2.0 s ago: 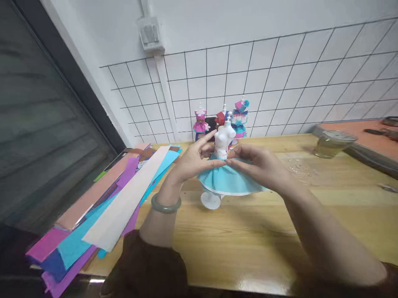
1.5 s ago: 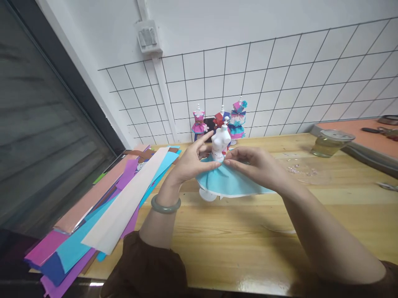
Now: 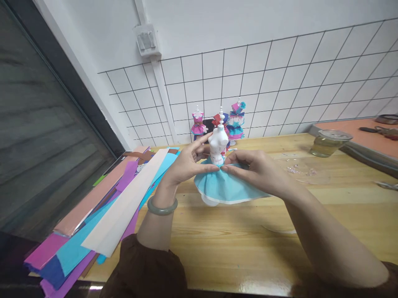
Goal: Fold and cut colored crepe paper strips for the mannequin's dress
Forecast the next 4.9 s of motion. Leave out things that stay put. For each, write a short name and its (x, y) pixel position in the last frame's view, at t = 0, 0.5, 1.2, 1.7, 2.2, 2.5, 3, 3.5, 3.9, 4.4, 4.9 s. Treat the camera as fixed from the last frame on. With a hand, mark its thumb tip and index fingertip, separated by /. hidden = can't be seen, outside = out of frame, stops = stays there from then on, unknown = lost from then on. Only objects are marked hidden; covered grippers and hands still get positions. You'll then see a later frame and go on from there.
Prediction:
white mannequin with light blue paper skirt: (217, 171) (217, 171) (205, 163) (201, 164) (211, 171) (212, 172) (212, 173) stops
left hand: (220, 170)/(217, 132) (222, 169)/(219, 135) (210, 149)/(205, 134) (206, 150)/(201, 133) (213, 167)/(215, 143) (214, 166)/(219, 145) (213, 173)/(217, 142) stops
right hand: (225, 167)/(227, 171) (224, 167)/(229, 170) (219, 172)/(210, 173) (208, 188)/(205, 181) (217, 170)/(223, 174) (217, 171)/(218, 172) (220, 169)/(221, 172) (220, 171)/(218, 174) (221, 168)/(222, 170) (221, 169)/(227, 175) (219, 169)/(226, 177)

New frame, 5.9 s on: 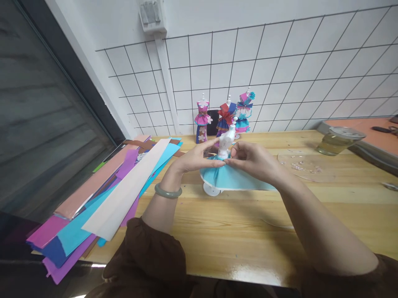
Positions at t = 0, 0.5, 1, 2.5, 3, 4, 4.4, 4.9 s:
left hand: (223, 166)/(228, 138) (224, 164)/(228, 139) (224, 162)/(229, 149) (223, 166)/(231, 149) (227, 165)/(232, 154) (223, 163)/(230, 149) (223, 164)/(230, 151) (224, 163)/(228, 155)
right hand: (226, 160)/(233, 159) (230, 161)/(233, 160) (230, 166)/(237, 170) (229, 161)/(229, 164) (229, 160)/(230, 162) (230, 163)/(228, 166) (230, 162)/(226, 165) (229, 160)/(229, 162)

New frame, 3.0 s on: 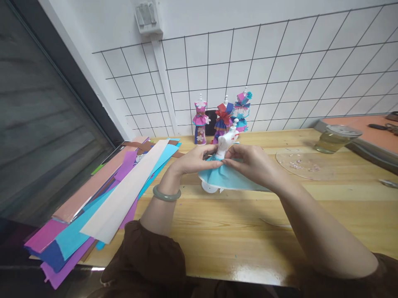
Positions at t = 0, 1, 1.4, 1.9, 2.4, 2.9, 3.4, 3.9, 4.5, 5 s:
white mannequin with light blue paper skirt: (218, 165) (218, 164) (217, 165) (218, 164) (218, 164) (215, 160) (213, 159) (213, 159) (206, 156) (204, 156)
left hand: (224, 165)/(230, 154) (220, 163)/(228, 149) (221, 164)/(227, 151) (221, 163)/(226, 155) (224, 161)/(227, 154) (218, 158)/(221, 152) (216, 157)/(218, 153) (216, 154)/(219, 149) (206, 146)/(206, 149) (204, 147)/(199, 151)
right hand: (226, 160)/(227, 162) (227, 163)/(226, 167) (227, 162)/(224, 165) (226, 160)/(227, 162) (226, 160)/(233, 163) (222, 175)/(227, 177) (226, 183)/(217, 180) (227, 165)/(225, 154) (221, 165)/(212, 159) (218, 162)/(215, 165)

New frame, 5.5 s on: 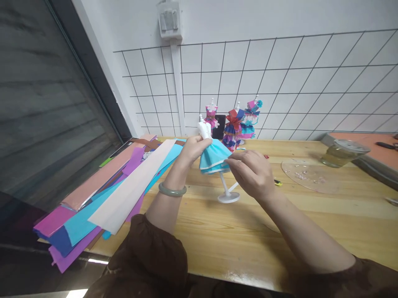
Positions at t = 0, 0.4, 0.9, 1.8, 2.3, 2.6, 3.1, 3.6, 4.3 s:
white mannequin with light blue paper skirt: (213, 155) (212, 153) (211, 151) (208, 159) (202, 166) (198, 161) (190, 151) (190, 147) (190, 148)
black and yellow thread snips: (277, 183) (277, 183) (277, 183) (262, 176) (265, 173) (258, 179) (255, 182) stops
left hand: (212, 142)/(209, 147) (210, 140)/(208, 144) (208, 142)/(209, 142) (211, 150)/(209, 141) (199, 156)/(201, 155) unknown
right hand: (234, 164)/(226, 163) (230, 162)/(227, 157) (257, 171)/(253, 167) (264, 180)/(255, 178) (269, 178)/(263, 176) (257, 183)/(253, 180) (257, 184)/(251, 184) stops

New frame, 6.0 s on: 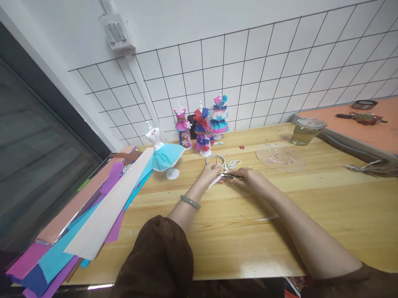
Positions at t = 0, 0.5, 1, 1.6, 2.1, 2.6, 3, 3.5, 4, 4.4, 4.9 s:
black and yellow thread snips: (232, 176) (230, 179) (231, 187) (234, 198) stops
bunch of white tape backing scraps: (233, 166) (233, 166) (232, 168) (230, 169) (230, 171) (233, 170) (247, 165) (266, 167) (279, 170) (254, 173) (251, 171)
left hand: (225, 168)/(223, 165) (228, 173)/(221, 162) (229, 175)/(219, 162) (229, 171)/(224, 164) (224, 168)/(214, 157) (220, 165)/(211, 157) (216, 161)/(212, 156) (213, 159)/(209, 154) (224, 165)/(214, 154) (230, 175)/(219, 158) (229, 174)/(223, 160)
right hand: (231, 181)/(225, 175) (234, 181)/(229, 176) (237, 185)/(233, 187) (229, 175)/(229, 163) (231, 174)/(230, 175) (230, 172)/(234, 179) (250, 153)/(250, 161) (274, 149)/(281, 162) (299, 142)/(287, 150) (241, 163)/(244, 166) (242, 168)/(240, 165)

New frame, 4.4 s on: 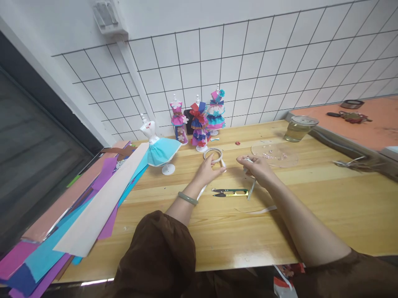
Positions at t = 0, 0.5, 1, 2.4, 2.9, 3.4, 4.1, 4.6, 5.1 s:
bunch of white tape backing scraps: (250, 168) (246, 166) (243, 174) (224, 173) (217, 184) (208, 179) (219, 174) (217, 175) (214, 171)
left hand: (226, 170)/(215, 154) (225, 170)/(219, 156) (225, 172)/(222, 155) (222, 172)/(226, 178) (216, 170)/(224, 172) (208, 170)/(211, 173) (219, 172)/(225, 173) (218, 172)/(217, 173) (211, 167)/(215, 174)
right hand: (237, 159)/(240, 162) (238, 163)/(235, 161) (232, 167)/(228, 161) (227, 168)/(222, 167) (217, 178)/(214, 165) (209, 189)/(203, 173) (219, 175)/(216, 175) (217, 176)/(214, 174) (221, 168)/(217, 169)

